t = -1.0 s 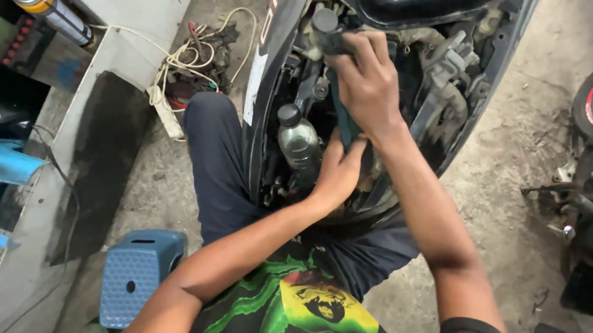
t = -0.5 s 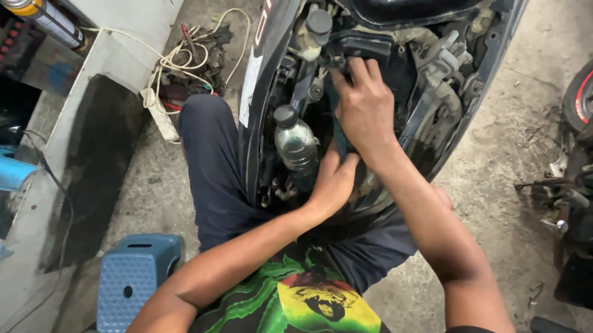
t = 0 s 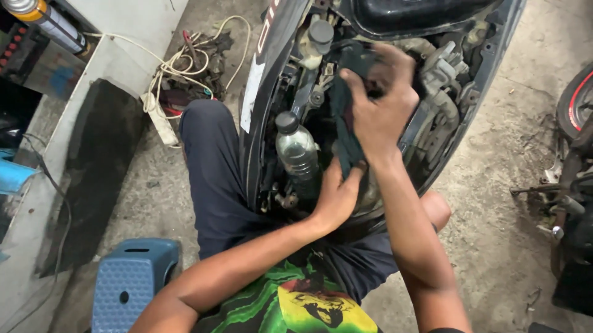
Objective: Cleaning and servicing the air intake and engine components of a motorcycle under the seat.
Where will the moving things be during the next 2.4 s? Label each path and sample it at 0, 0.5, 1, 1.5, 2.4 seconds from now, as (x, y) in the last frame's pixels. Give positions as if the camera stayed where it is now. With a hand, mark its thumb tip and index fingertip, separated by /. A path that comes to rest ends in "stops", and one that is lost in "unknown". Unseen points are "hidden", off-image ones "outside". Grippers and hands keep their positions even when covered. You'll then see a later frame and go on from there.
dark teal air filter: (347, 113) (355, 109) (363, 108) (373, 110) (344, 146)
left hand: (360, 163)/(363, 146) (363, 160)/(364, 144) (371, 159)/(368, 143) (375, 161)/(376, 145) (360, 171)/(363, 155)
right hand: (344, 68)/(373, 59) (378, 52)/(381, 57) (376, 46)/(384, 50) (401, 50)/(402, 52) (339, 85)/(334, 72)

